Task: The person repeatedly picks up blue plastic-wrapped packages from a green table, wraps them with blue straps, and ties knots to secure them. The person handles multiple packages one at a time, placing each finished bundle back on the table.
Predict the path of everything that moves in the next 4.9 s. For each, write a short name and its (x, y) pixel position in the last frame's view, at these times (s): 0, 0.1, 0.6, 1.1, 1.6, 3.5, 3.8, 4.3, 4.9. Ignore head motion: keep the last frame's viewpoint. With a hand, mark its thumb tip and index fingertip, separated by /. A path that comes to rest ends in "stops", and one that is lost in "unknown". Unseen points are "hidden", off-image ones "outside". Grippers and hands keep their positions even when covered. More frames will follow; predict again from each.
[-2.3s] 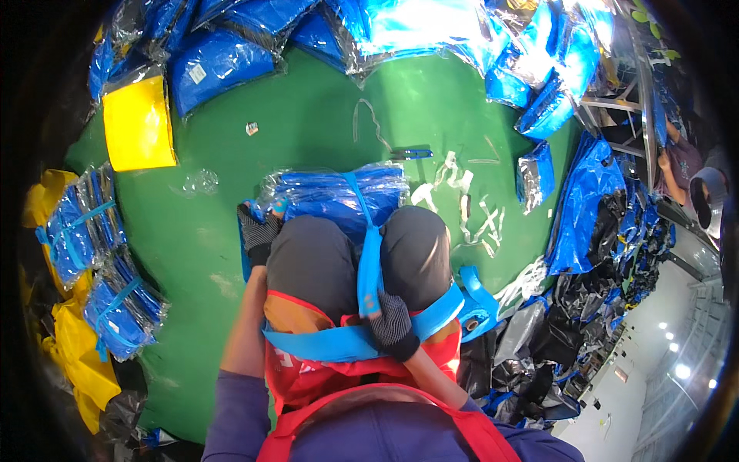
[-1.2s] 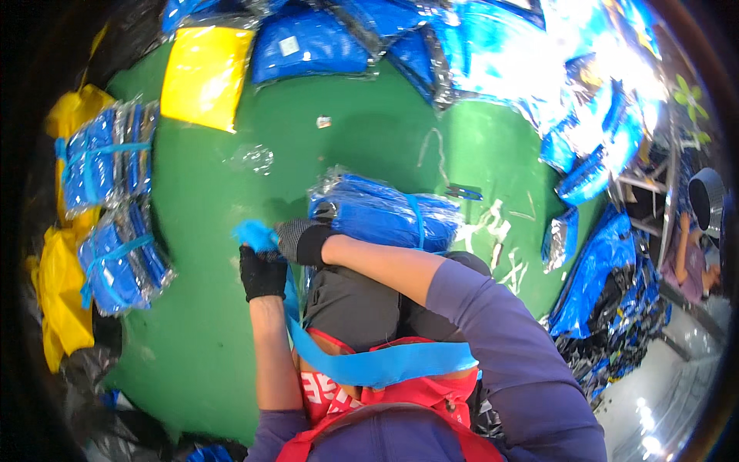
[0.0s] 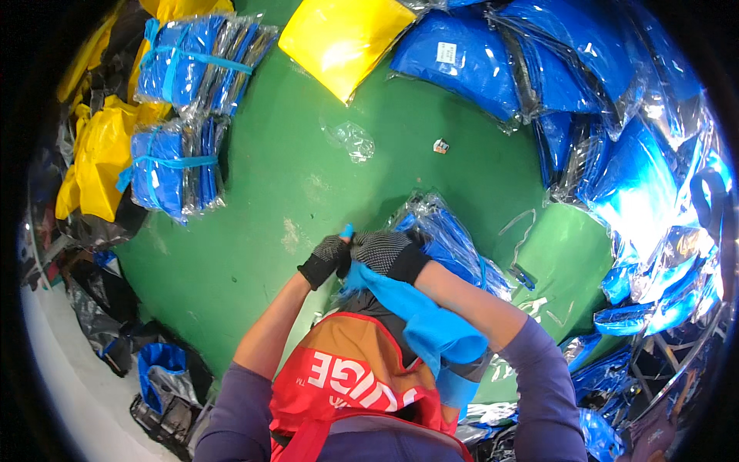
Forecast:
long light blue strap: (416, 314) (414, 313) (433, 312) (426, 317) (384, 305) (411, 305) (410, 305) (408, 295) (406, 297)
left hand: (348, 233)/(347, 239) (354, 242)/(352, 252) (364, 233)/(369, 229) (363, 221)/(369, 223) (367, 231)/(360, 229) (357, 253)/(362, 243) (358, 253)/(365, 243) (355, 240)/(362, 228) (355, 250)/(366, 235)
right hand: (358, 263)/(356, 257) (358, 249)/(353, 237) (369, 258)/(362, 248) (366, 287)/(364, 277) (361, 276)/(364, 278) (371, 263)/(369, 247) (367, 239)/(361, 231) (367, 252)/(360, 248) (357, 258)/(347, 252)

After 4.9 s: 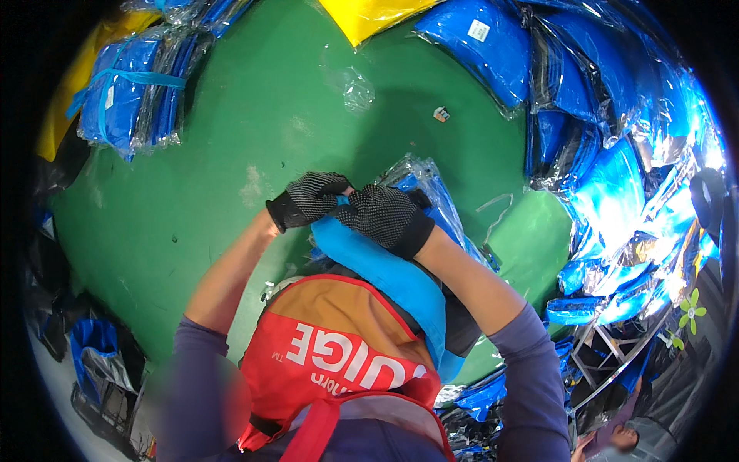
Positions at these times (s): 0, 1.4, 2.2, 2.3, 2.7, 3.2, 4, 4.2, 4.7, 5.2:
tied bundle of blue packages: (427, 208) (427, 208) (427, 208) (427, 208) (427, 208) (427, 208) (427, 208) (427, 208) (412, 247) (178, 210)
long light blue strap: (387, 266) (375, 292) (410, 340) (410, 340) (410, 340) (290, 292) (277, 292) (282, 298) (311, 286) (196, 310)
small thread snips: (492, 260) (492, 260) (482, 260) (505, 275) (463, 285) (336, 259) (309, 227) (310, 229) (477, 297) (291, 206)
left hand: (337, 206)/(353, 190) (355, 177)/(355, 168) (423, 283)/(428, 268) (436, 286)/(444, 273) (407, 277)/(419, 264) (284, 218)/(291, 203) (289, 215)/(296, 207) (289, 226)/(299, 212) (322, 215)/(321, 195) (194, 287)/(185, 257)
right hand: (347, 213)/(335, 206) (404, 333)/(400, 300) (481, 263)/(488, 263) (493, 274)/(496, 273) (449, 287)/(461, 283) (345, 265)/(323, 284) (318, 223)/(299, 245) (317, 226)/(302, 240) (470, 287)/(466, 285) (289, 230)/(284, 227)

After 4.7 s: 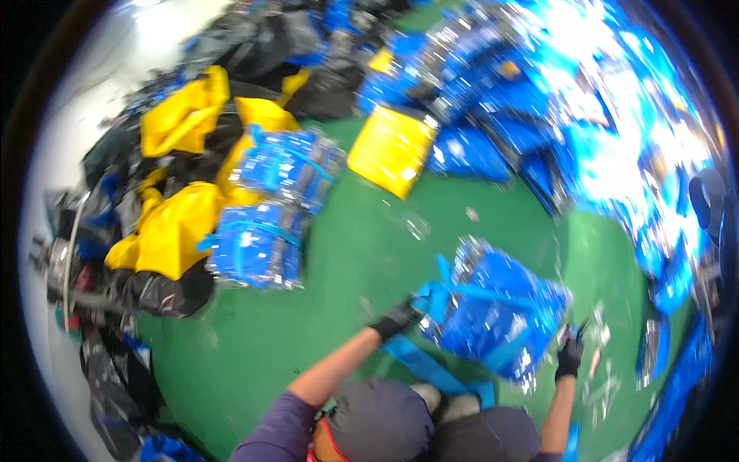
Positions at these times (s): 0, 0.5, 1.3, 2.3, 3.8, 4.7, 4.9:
tied bundle of blue packages: (497, 312) (305, 303) stops
long light blue strap: (425, 367) (318, 413) (602, 327) (613, 392) (536, 341) (499, 277) (499, 274)
small thread snips: (577, 331) (395, 308) hidden hidden hidden hidden hidden
left hand: (421, 317)/(417, 309) (316, 399)/(309, 378) (487, 97)/(488, 72) (513, 297)/(545, 270) (438, 181)/(442, 174) (271, 104)/(275, 96) (268, 97)/(267, 91)
right hand: (567, 329)/(564, 330) (398, 323)/(394, 328) (537, 443)/(523, 449) unknown

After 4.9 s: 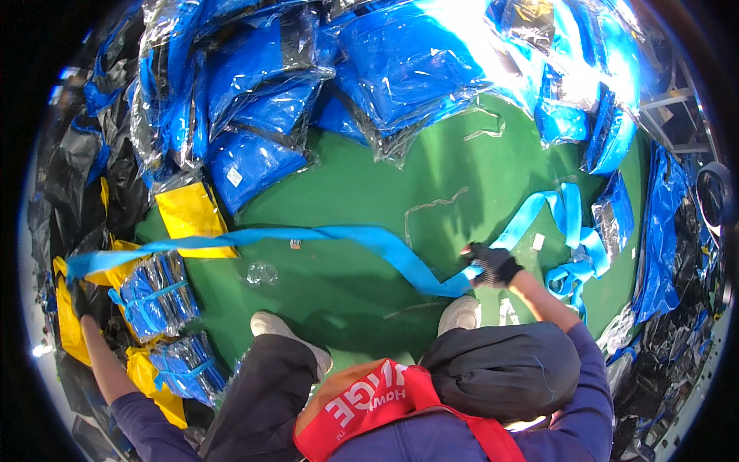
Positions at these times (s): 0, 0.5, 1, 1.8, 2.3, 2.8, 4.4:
long light blue strap: (375, 239) (463, 253) (463, 253) (463, 253) (463, 253) (450, 261) (493, 196)
blue plastic-wrapped package: (413, 67) (413, 67) (370, 243) (358, 274) (382, 294) (401, 310) hidden
blue plastic-wrapped package: hidden hidden (404, 87) (402, 100) (355, 279) (357, 251) (357, 251)
left hand: (91, 272)/(88, 264) (186, 238)/(178, 215) (310, 269)/(304, 253) (387, 274)/(380, 246) (297, 285)/(302, 281) (275, 290)/(272, 277) (253, 110)/(247, 100)
right hand: (474, 282)/(466, 252) (461, 129)/(479, 115) (427, 242)/(425, 242) (437, 113)/(435, 115) (386, 281)/(404, 251) (485, 263)/(483, 254) (425, 92)/(429, 74)

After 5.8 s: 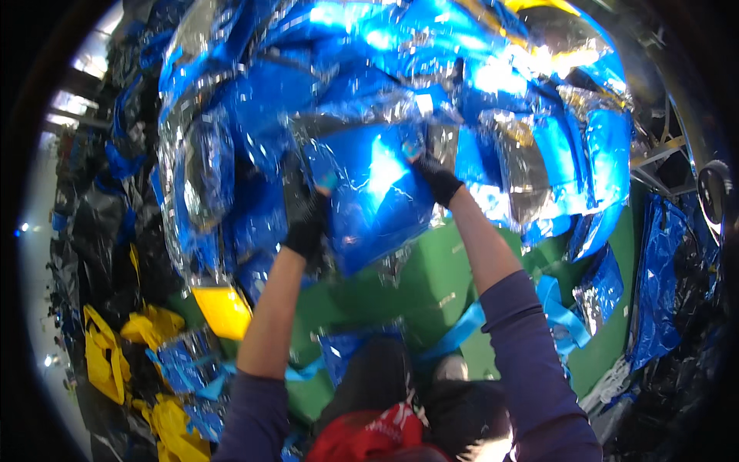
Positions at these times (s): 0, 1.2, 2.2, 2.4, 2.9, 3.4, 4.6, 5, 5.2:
blue plastic-wrapped package: (369, 185) (354, 355) (368, 347) (368, 347) (368, 347) (368, 347) (368, 347) hidden hidden
blue plastic-wrapped package: (372, 226) (372, 226) (372, 229) (410, 272) (455, 291) (387, 203) hidden (356, 342) (351, 349)
blue plastic-wrapped package: (262, 159) (262, 159) (284, 193) (291, 211) (305, 241) (394, 265) (343, 352) (348, 383) (347, 382)
left hand: (324, 176)/(305, 159) (332, 388)/(316, 372) (262, 222)/(277, 219) (258, 279)/(266, 270) (292, 269)/(299, 254) (348, 262)/(358, 250) (260, 379)/(283, 358) (318, 407)/(309, 399) (323, 410)/(315, 401)
right hand: (408, 153)/(408, 154) (380, 379)/(400, 353) (394, 232)/(418, 234) (442, 292)/(454, 267) (490, 311)/(491, 265) (409, 213)/(400, 190) (368, 358)/(381, 327) (378, 392)/(394, 367) (376, 398)/(388, 367)

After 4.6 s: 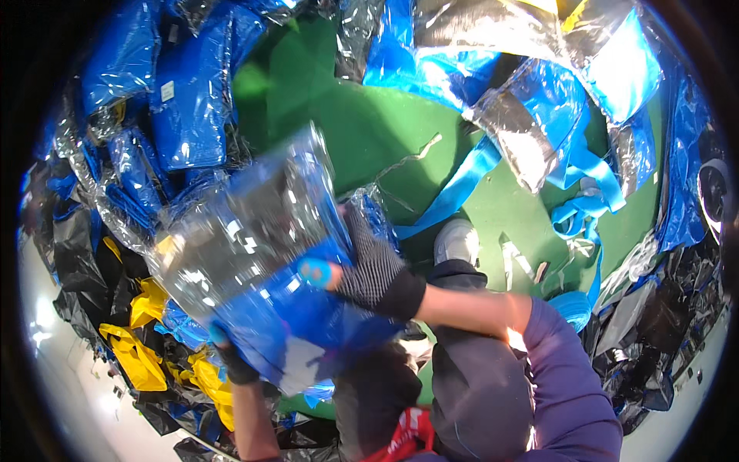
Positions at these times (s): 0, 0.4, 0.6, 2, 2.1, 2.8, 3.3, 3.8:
blue plastic-wrapped package: (277, 266) (336, 280) (338, 276) (334, 240) (334, 240) (334, 240) (334, 240) hidden
blue plastic-wrapped package: (76, 156) (76, 156) (76, 156) (166, 215) (157, 214) (208, 64) (208, 33) (272, 226)
blue plastic-wrapped package: (194, 102) (194, 102) (194, 102) (170, 112) (171, 113) (189, 135) (183, 143) (329, 306)
left hand: (205, 332)/(227, 291) (315, 315)/(305, 307) (325, 313)/(316, 304) (239, 251)/(222, 233) (242, 257)/(221, 237) (185, 142)/(182, 133) (143, 165)/(172, 155) (275, 317)/(278, 306)
right hand: (304, 271)/(327, 209) (367, 288)/(383, 248) (370, 294)/(377, 249) (222, 110)/(243, 89) (222, 100)/(243, 85) (272, 105)/(278, 101) (207, 116)/(249, 88) (361, 306)/(386, 251)

